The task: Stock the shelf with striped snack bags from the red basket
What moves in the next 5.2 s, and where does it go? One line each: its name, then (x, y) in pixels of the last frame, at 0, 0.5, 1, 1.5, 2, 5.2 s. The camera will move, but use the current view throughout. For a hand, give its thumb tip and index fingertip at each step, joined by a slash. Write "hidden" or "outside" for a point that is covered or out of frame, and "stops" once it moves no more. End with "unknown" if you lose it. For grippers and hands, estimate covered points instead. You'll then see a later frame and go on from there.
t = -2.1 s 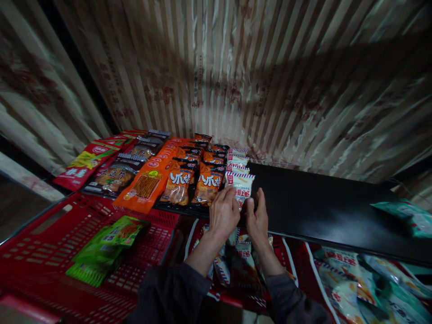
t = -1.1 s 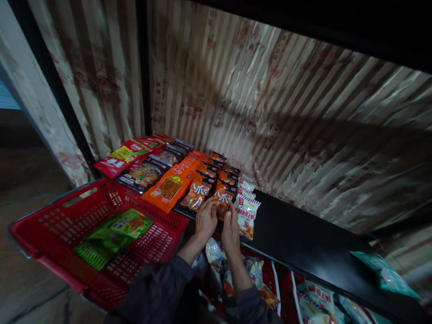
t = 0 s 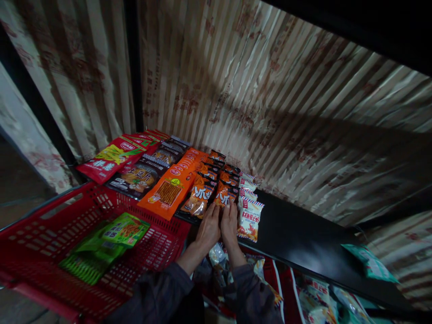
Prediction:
left hand: (214, 221)/(219, 207) (209, 218)/(216, 206) (197, 209)/(194, 194) (197, 207)/(195, 189) (197, 207)/(194, 189) (248, 284)/(254, 274)
right hand: (229, 206)/(229, 199) (223, 208)/(225, 198) (208, 195)/(215, 188) (204, 191)/(214, 185) (205, 192)/(213, 186) unknown

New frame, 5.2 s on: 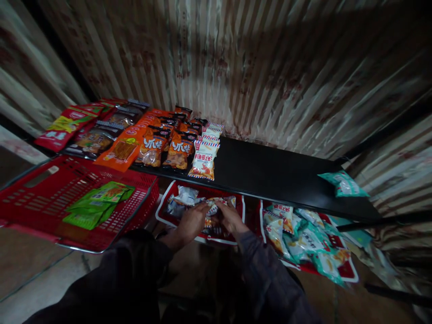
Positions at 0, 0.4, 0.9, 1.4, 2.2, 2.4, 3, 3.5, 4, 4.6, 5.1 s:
white striped snack bag: (213, 212) (226, 185) (230, 171) (228, 168) (234, 169) (236, 167) (240, 165) (240, 161) (239, 160) (236, 160) (231, 156)
left hand: (202, 214)/(212, 208) (215, 171)/(211, 180) (231, 162)/(227, 163) (229, 159)/(227, 160) (230, 157)/(230, 162) (232, 159)/(232, 159) (237, 165)/(233, 157) (237, 161)/(231, 159) (235, 163)/(230, 159) (232, 162)/(228, 159) (230, 159)/(224, 156)

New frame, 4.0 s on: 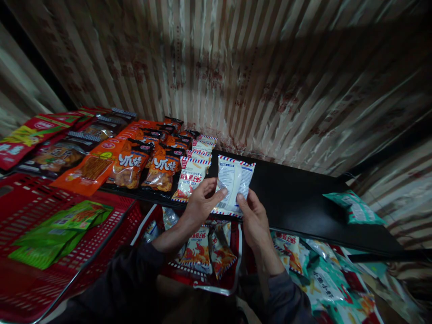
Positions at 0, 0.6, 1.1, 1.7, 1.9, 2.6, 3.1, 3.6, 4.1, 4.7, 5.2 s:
white striped snack bag: (234, 185) (231, 184) (224, 179) (240, 195) (242, 198) (230, 183) (249, 190) (244, 193) (233, 184) (212, 195) (231, 213)
left hand: (229, 191)/(222, 183) (225, 189)/(220, 182) (222, 185)/(216, 178) (233, 203)/(229, 190) (237, 204)/(232, 190) (229, 199)/(223, 179) (226, 195)/(229, 187) (235, 200)/(236, 196) (229, 195)/(225, 191) (211, 177)/(208, 176) (231, 196)/(230, 194)
right hand: (238, 195)/(237, 185) (236, 196)/(240, 186) (235, 199)/(238, 189) (254, 192)/(250, 185) (254, 192)/(251, 188) (237, 199)/(240, 185) (256, 192)/(250, 184) (254, 192)/(248, 187) (238, 197)/(237, 188) (225, 207)/(221, 195) (248, 192)/(246, 194)

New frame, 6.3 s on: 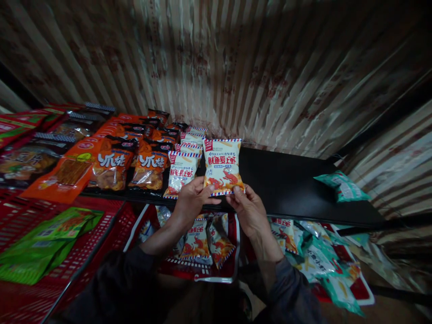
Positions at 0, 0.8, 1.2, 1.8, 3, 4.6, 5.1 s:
white striped snack bag: (222, 167) (215, 176) (217, 180) (230, 194) (219, 138) (213, 142) (208, 140)
left hand: (222, 186)/(218, 180) (210, 176)/(209, 171) (216, 179)/(212, 172) (227, 200)/(224, 189) (219, 147)/(211, 142) (218, 152)/(213, 150) (181, 127)/(183, 118)
right hand: (235, 187)/(236, 186) (233, 190)/(232, 182) (229, 190)/(227, 192) (237, 198)/(233, 190) (223, 140)/(222, 142) (219, 141)/(222, 141) (208, 122)/(205, 124)

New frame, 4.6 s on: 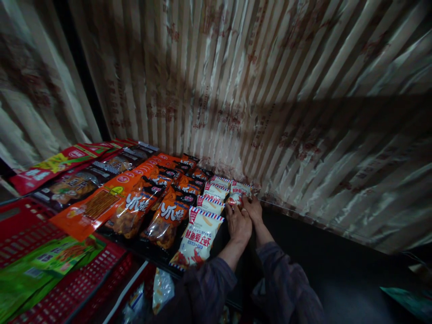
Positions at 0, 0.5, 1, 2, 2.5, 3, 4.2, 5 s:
white striped snack bag: (239, 196) (235, 196) (229, 200) (229, 200) (239, 196) stops
left hand: (243, 211)/(237, 206) (212, 185)/(215, 174) (187, 168)/(194, 170) (201, 176)/(205, 177) (200, 220)/(208, 207) (206, 251)/(209, 228) unknown
right hand: (244, 195)/(248, 195) (238, 177)/(234, 178) (219, 160)/(214, 167) unknown

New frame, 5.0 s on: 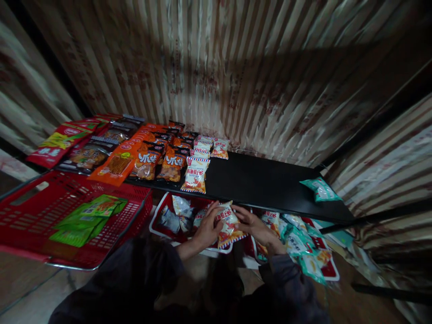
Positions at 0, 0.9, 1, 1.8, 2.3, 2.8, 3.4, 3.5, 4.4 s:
white striped snack bag: (227, 224) (234, 184) (236, 183) (237, 194) (241, 193) (229, 200) (221, 175) (222, 176) (223, 182)
left hand: (221, 220)/(224, 208) (229, 189)/(223, 170) (233, 191)/(227, 175) (236, 200)/(233, 193) (237, 195)/(237, 187) (227, 181)/(223, 187) (209, 162)/(206, 169) (209, 162)/(206, 170) (212, 167)/(209, 169)
right hand: (234, 225)/(229, 206) (243, 177)/(241, 178) (245, 177)/(243, 178) (249, 182)/(247, 181) (253, 181)/(251, 181) (240, 183)/(240, 179) (225, 192)/(225, 191) (225, 192)/(225, 192) (240, 188)/(240, 192)

